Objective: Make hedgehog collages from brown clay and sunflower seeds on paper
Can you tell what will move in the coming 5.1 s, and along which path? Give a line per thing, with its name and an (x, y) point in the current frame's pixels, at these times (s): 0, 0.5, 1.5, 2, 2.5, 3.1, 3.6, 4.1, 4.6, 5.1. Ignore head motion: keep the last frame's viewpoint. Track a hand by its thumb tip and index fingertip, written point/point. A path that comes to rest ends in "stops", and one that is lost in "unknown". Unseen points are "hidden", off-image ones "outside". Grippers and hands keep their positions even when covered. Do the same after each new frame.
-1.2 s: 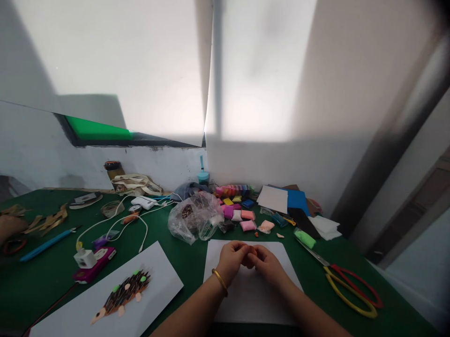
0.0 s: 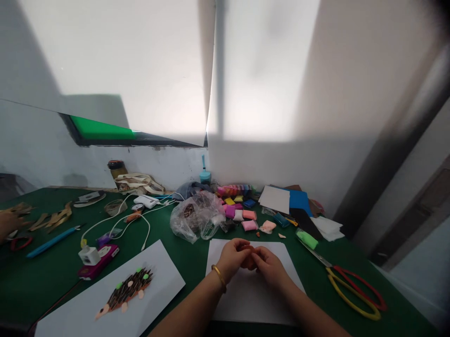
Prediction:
flat brown clay oval: (250, 256) (253, 251) (254, 267) (252, 258) (251, 260) (251, 260) (251, 259) (254, 260) (251, 259) (249, 259)
left hand: (252, 250)/(250, 243) (253, 253)/(246, 240) (237, 259)/(241, 247) (243, 254)/(244, 243) (241, 252)/(244, 246) (252, 285)/(253, 260) (254, 297)/(255, 262) (260, 293)/(258, 258) (257, 286)/(252, 253) (245, 272)/(242, 245)
right hand: (252, 252)/(249, 256) (257, 250)/(254, 250) (264, 261)/(259, 260) (259, 252)/(254, 252) (262, 256)/(256, 253) (263, 273)/(253, 260) (263, 276)/(253, 259) (262, 278)/(256, 253) unknown

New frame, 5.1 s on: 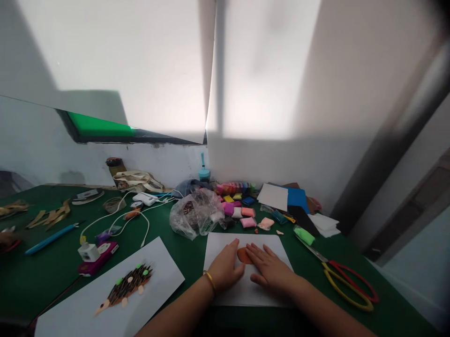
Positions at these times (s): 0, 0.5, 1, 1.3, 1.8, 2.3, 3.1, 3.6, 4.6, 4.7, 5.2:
left hand: (242, 268)/(240, 242) (228, 255)/(232, 238) (232, 252)/(233, 240) (246, 266)/(241, 239) (239, 248)/(236, 236) (244, 256)/(240, 238) (246, 262)/(242, 242) (257, 292)/(256, 257) (245, 267)/(244, 245) (246, 278)/(245, 251) (240, 262)/(238, 242)
right hand: (250, 278)/(244, 250) (244, 284)/(238, 252) (247, 278)/(240, 249) (256, 264)/(254, 234) (250, 263)/(250, 234) (252, 259)/(254, 233) (258, 249)/(258, 233) (256, 281)/(251, 251) (256, 282)/(250, 252) (256, 284)/(250, 252) (243, 289)/(236, 255)

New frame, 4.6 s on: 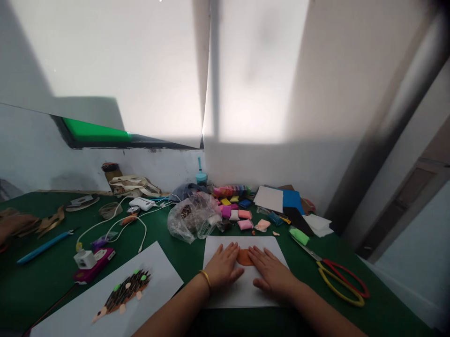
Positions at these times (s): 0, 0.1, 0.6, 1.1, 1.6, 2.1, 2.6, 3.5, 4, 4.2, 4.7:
small peach clay piece: (276, 233) (276, 233) (276, 233) (275, 233) (274, 233) (274, 233) (243, 245) (253, 235) (267, 236) stops
left hand: (243, 268)/(242, 246) (245, 279)/(243, 252) (239, 263)/(236, 244) (236, 249)/(237, 242) (233, 249)/(237, 246) (233, 248)/(237, 246) (245, 246)/(245, 246) (236, 245)/(238, 240) (233, 240)/(232, 238) (233, 241)/(233, 242) (234, 243)/(235, 242)
right hand: (254, 282)/(248, 252) (254, 283)/(248, 253) (242, 289)/(234, 256) (269, 237)/(265, 235) (277, 238)/(273, 236) (274, 232)/(274, 234) (246, 249)/(244, 251) (254, 240)/(252, 239) (269, 236)/(265, 235) (269, 237)/(265, 233) (273, 237)/(267, 232)

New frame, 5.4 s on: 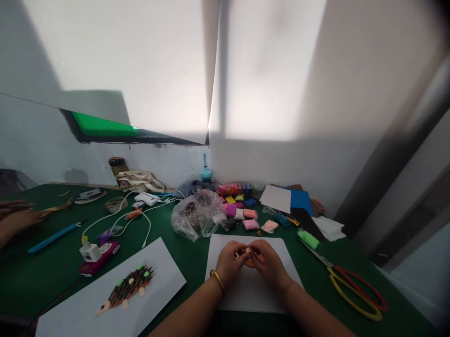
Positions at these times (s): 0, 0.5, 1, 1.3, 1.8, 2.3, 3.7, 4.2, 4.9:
small peach clay piece: (248, 250) (249, 251) (248, 251) (247, 251) (243, 248) (238, 245) hidden hidden hidden
left hand: (250, 254)/(249, 249) (249, 254)/(251, 256) (250, 256)/(251, 249) (248, 255)/(249, 255) (241, 244)/(241, 239) (244, 248)/(241, 243) (256, 249)/(262, 248) unknown
right hand: (252, 252)/(249, 250) (254, 256)/(251, 257) (254, 256)/(251, 256) (252, 256)/(250, 257) (274, 240)/(271, 241) (269, 243)/(264, 235) (256, 249)/(249, 233) (244, 285)/(233, 236) (237, 283)/(229, 243)

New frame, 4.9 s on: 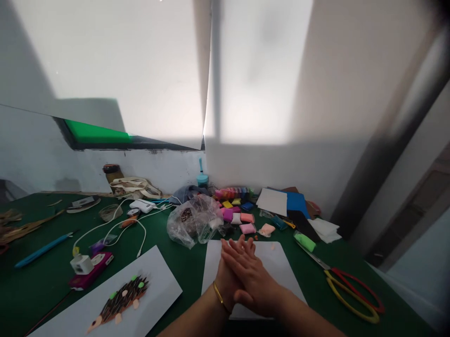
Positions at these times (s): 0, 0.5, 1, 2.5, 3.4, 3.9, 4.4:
left hand: (248, 245)/(262, 248) (227, 238)/(247, 242) (245, 253)/(246, 255) (240, 256)/(246, 265) (245, 259)/(245, 267) stops
right hand: (234, 291)/(225, 250) (245, 263)/(241, 250) (247, 258)/(244, 255) (247, 263)/(244, 259) stops

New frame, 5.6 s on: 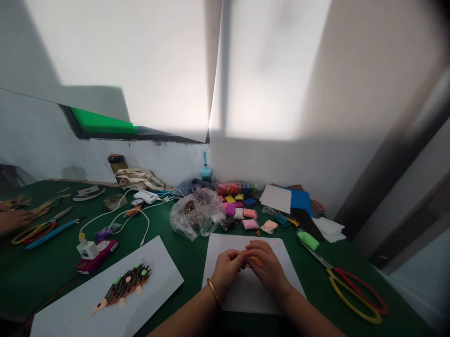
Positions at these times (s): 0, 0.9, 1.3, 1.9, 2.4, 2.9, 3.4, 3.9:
left hand: (247, 253)/(247, 262) (246, 252)/(247, 260) (245, 252)/(246, 255) (243, 252)/(246, 252) (241, 249)/(242, 243) (248, 255)/(247, 258) stops

